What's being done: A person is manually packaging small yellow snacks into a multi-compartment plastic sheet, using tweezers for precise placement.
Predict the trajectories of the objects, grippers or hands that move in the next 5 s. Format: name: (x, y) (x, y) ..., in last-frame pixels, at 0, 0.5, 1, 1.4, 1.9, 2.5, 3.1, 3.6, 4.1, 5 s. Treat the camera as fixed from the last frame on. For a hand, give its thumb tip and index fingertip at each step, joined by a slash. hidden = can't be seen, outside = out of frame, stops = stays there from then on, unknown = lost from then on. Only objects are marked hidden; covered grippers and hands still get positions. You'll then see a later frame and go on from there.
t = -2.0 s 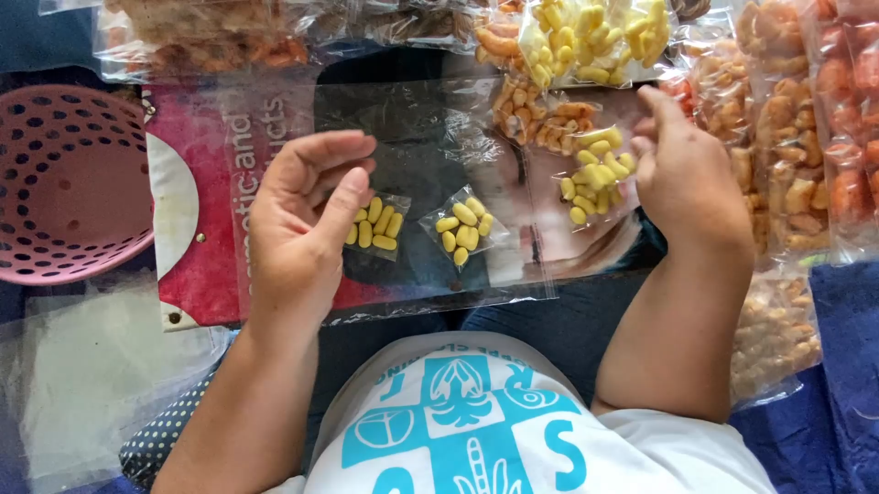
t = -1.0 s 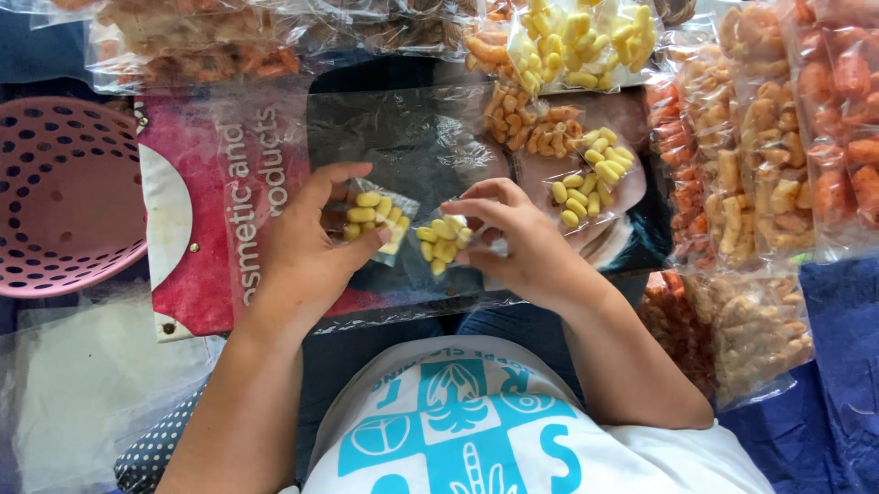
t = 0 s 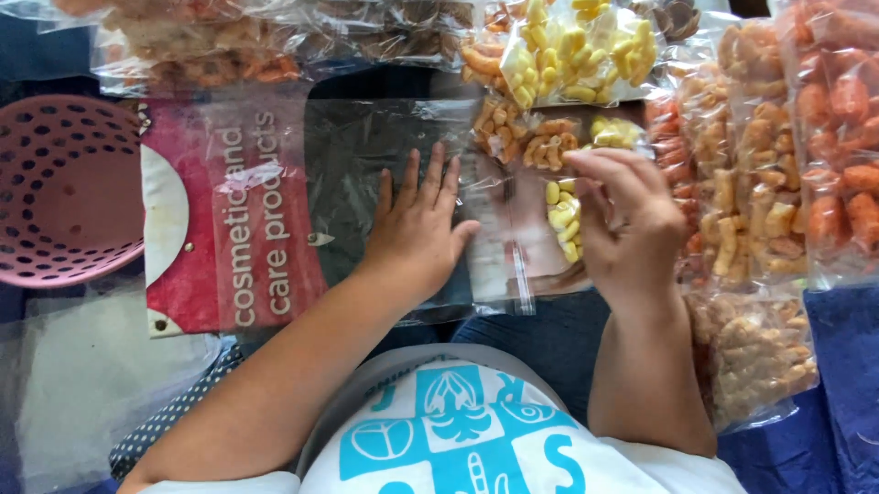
large clear plastic bag: (374, 213) (319, 240) (298, 240) (306, 236) (300, 244) (301, 228) (299, 220) (293, 223) (298, 216) (307, 224)
small packet of yellow snacks: hidden (516, 104) (503, 107) (533, 103) (445, 228) (399, 215) (358, 204) (367, 216) (354, 220) (375, 222)
small packet of orange snacks: (500, 128) (464, 148) (428, 185) stops
left hand: (479, 222)/(457, 160) (390, 224)/(396, 174) (368, 228)/(365, 172) (377, 228)/(376, 172) (383, 240)/(382, 179) (441, 258)/(424, 175) (399, 306)/(460, 278) (421, 302)/(389, 230) (417, 288)/(419, 236) (430, 326)/(463, 291)
right hand: (578, 178)/(575, 155) (492, 188)/(464, 160) (471, 130)/(513, 65) (553, 113)/(575, 49) (475, 221)/(456, 185) (429, 255)/(390, 231) (381, 239)/(343, 197) (400, 257)/(381, 225) (406, 264)/(382, 229) (441, 295)/(411, 210)

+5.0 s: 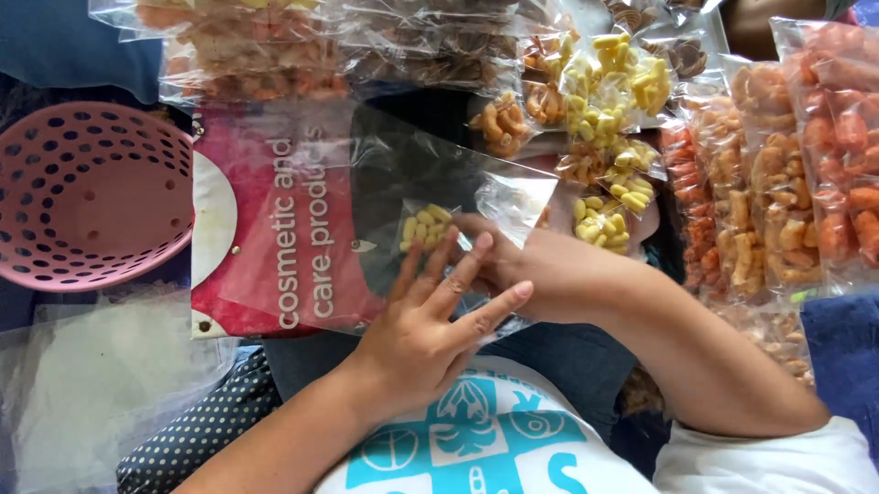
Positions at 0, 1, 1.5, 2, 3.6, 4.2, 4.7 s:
large clear plastic bag: (378, 226) (381, 233) (383, 236) (393, 244) (379, 228) (448, 233) (469, 223)
small packet of yellow snacks: (426, 229) (370, 207) (356, 199) (348, 186) (289, 161) (341, 158) (356, 171)
left hand: (485, 325)/(524, 290) (507, 340)/(544, 316) (512, 360)/(548, 323) (430, 303)/(410, 227) (435, 308)/(418, 228) (357, 244)/(329, 182) (358, 239)/(334, 178)
right hand: (484, 300)/(455, 220) (421, 251)/(381, 208) (413, 240)/(377, 202) (406, 256)/(375, 211) (362, 232)/(323, 195) (432, 258)/(390, 216) (440, 257)/(400, 233)

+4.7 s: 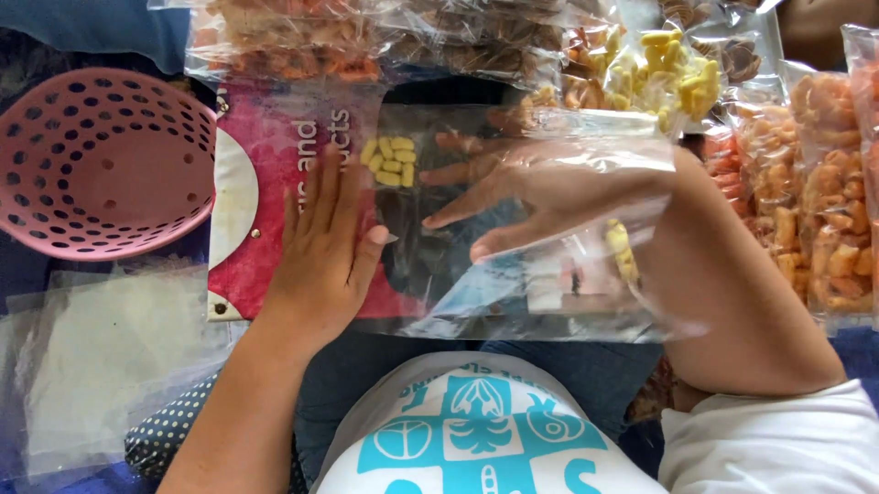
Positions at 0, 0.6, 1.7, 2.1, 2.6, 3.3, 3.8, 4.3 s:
large clear plastic bag: (501, 222) (457, 225) (450, 213) (441, 209) (438, 207) (447, 214) (439, 217) (435, 216)
small packet of yellow snacks: (645, 246) (645, 246) (645, 246) (645, 246) (641, 255) (443, 191) (405, 215) (348, 205)
small packet of yellow snacks: (389, 161) (361, 136) (351, 130) (339, 136) stops
left hand: (385, 231)/(361, 164) (424, 265)/(407, 189) (416, 245)/(385, 176) (423, 249)/(404, 178) (494, 262)/(494, 259) (505, 279)/(502, 269) (505, 280)/(504, 270) (499, 280)/(503, 280)
right hand: (472, 258)/(427, 227) (417, 224)/(388, 173) (485, 239)/(458, 181) (674, 242)/(667, 216) (638, 261)/(663, 238) (533, 225)/(509, 206) (489, 249)/(453, 222) (445, 229)/(388, 201)

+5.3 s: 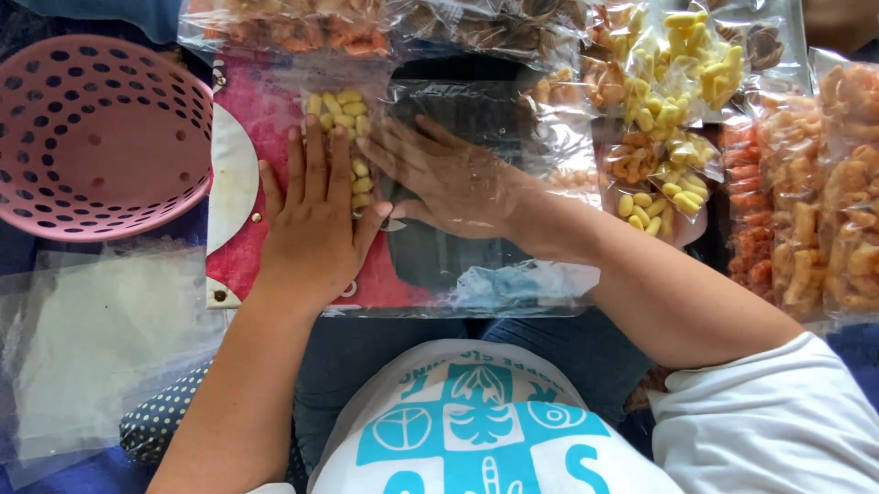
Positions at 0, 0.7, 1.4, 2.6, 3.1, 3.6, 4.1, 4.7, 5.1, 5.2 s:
large clear plastic bag: (446, 196) (446, 198) (456, 197) (465, 198) stops
small packet of yellow snacks: (350, 182) (349, 176) (347, 169) (335, 166) stops
small packet of yellow snacks: hidden hidden hidden (634, 211) (624, 231) (634, 227) (623, 239) (619, 243) (614, 245) (610, 247)
left hand: (386, 201)/(338, 131) (385, 200)/(351, 132) (390, 200)/(356, 133) (606, 258)/(591, 201) (618, 257)/(602, 219) (609, 253)/(602, 211) (613, 270)/(592, 216) (610, 270)/(599, 233) (604, 269)/(593, 229) (602, 263)/(592, 231)
right hand: (384, 216)/(359, 145) (399, 233)/(359, 182) (665, 137)/(697, 61) (625, 231)/(641, 171) (636, 244)/(649, 197) (618, 263)/(645, 181) (627, 268)/(629, 202) (624, 245)/(633, 226) (619, 276)/(615, 216) (606, 283)/(616, 212)

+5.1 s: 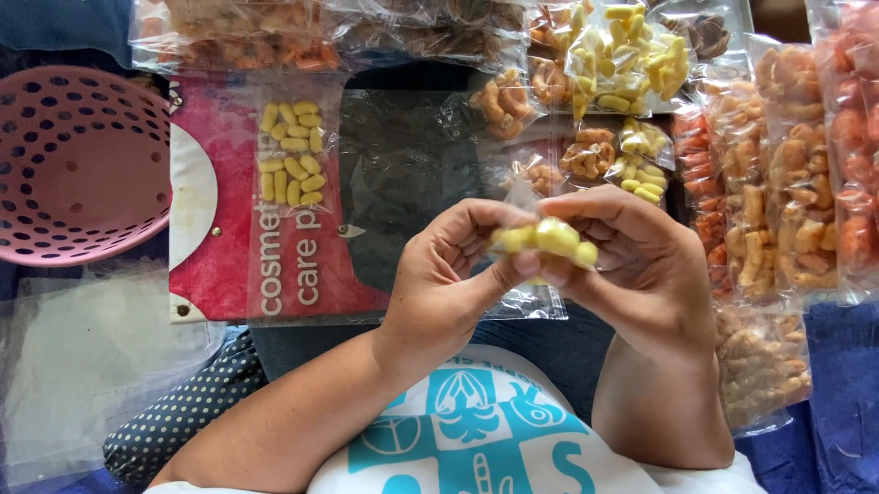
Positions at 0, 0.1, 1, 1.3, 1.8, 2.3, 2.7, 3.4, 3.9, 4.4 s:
large clear plastic bag: (408, 203) (408, 203) (408, 203) (408, 203) (408, 203) (403, 199) (407, 199) (403, 208) (392, 209) (387, 206)
small packet of yellow snacks: (291, 180) (291, 180) (291, 180) (291, 180) (291, 180) (291, 180) (291, 180) (291, 180) (291, 180) (272, 179)
small packet of yellow snacks: (545, 240) (542, 242) (533, 244) (522, 238) (527, 231) (602, 215) (578, 221) (421, 246) (404, 248) (333, 242)
left hand: (535, 264)/(526, 225) (532, 258)/(525, 228) (529, 256)/(520, 224) (526, 255)/(503, 225) (534, 260)/(507, 212) (512, 264)/(500, 244) (495, 240)/(497, 235) (338, 211)/(343, 169) (344, 265)/(316, 191) (357, 277)/(314, 191)
right hand: (551, 270)/(547, 212) (541, 278)/(547, 208) (538, 275)/(538, 189) (548, 251)/(542, 208) (553, 250)/(551, 179) (623, 230)/(650, 206) (590, 238)/(590, 237) (511, 247)/(450, 238) (455, 270)/(414, 238) (377, 273)/(330, 232)

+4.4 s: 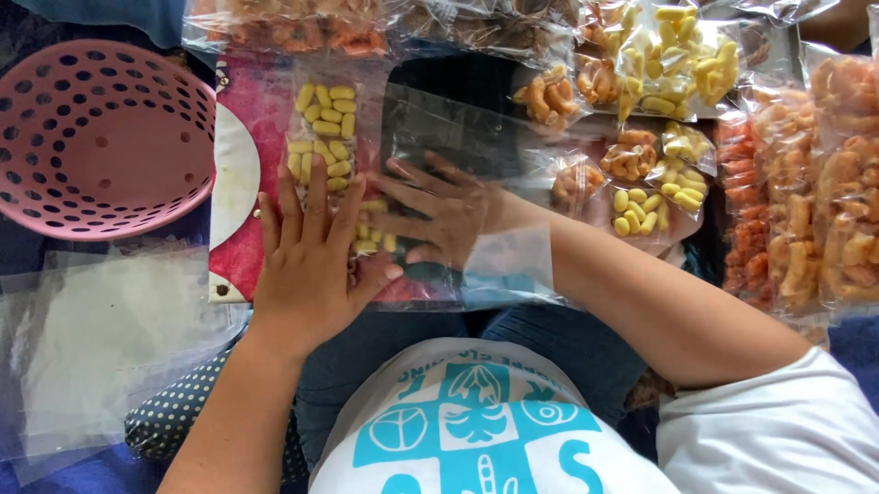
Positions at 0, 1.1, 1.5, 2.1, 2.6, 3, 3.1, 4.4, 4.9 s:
large clear plastic bag: (423, 196) (423, 197) (431, 199) (464, 186) (462, 185) (466, 187) (467, 189) (462, 184) (460, 197)
small packet of yellow snacks: (319, 162) (319, 149) (354, 147) (354, 147) (354, 147) (354, 147) (354, 147) (348, 153) (344, 173)
small packet of yellow snacks: (324, 108) (324, 108) (324, 108) (324, 108) (324, 108) (324, 108) (324, 108) (348, 105) (340, 123)
small packet of yellow snacks: (371, 229) (343, 206) (332, 196) (357, 197) (361, 202) (361, 202) (361, 202) (353, 217) (354, 234)
small packet of yellow snacks: (639, 211) (639, 211) (639, 211) (641, 212) (694, 212) (628, 213) (609, 210) (418, 241) (384, 274)
left hand: (396, 264)/(359, 177) (413, 274)/(368, 176) (416, 265)/(372, 179) (472, 253)/(451, 182) (532, 259)/(531, 252) (532, 253)/(526, 248) (532, 256)/(527, 248) (564, 251)/(557, 235) (576, 250)/(563, 227)
right hand: (412, 262)/(368, 219) (399, 230)/(366, 189) (451, 250)/(414, 197) (633, 253)/(642, 196) (725, 216)/(737, 190) (643, 236)/(685, 190) (621, 232)/(640, 207) (479, 252)/(421, 209) (456, 262)/(420, 240)

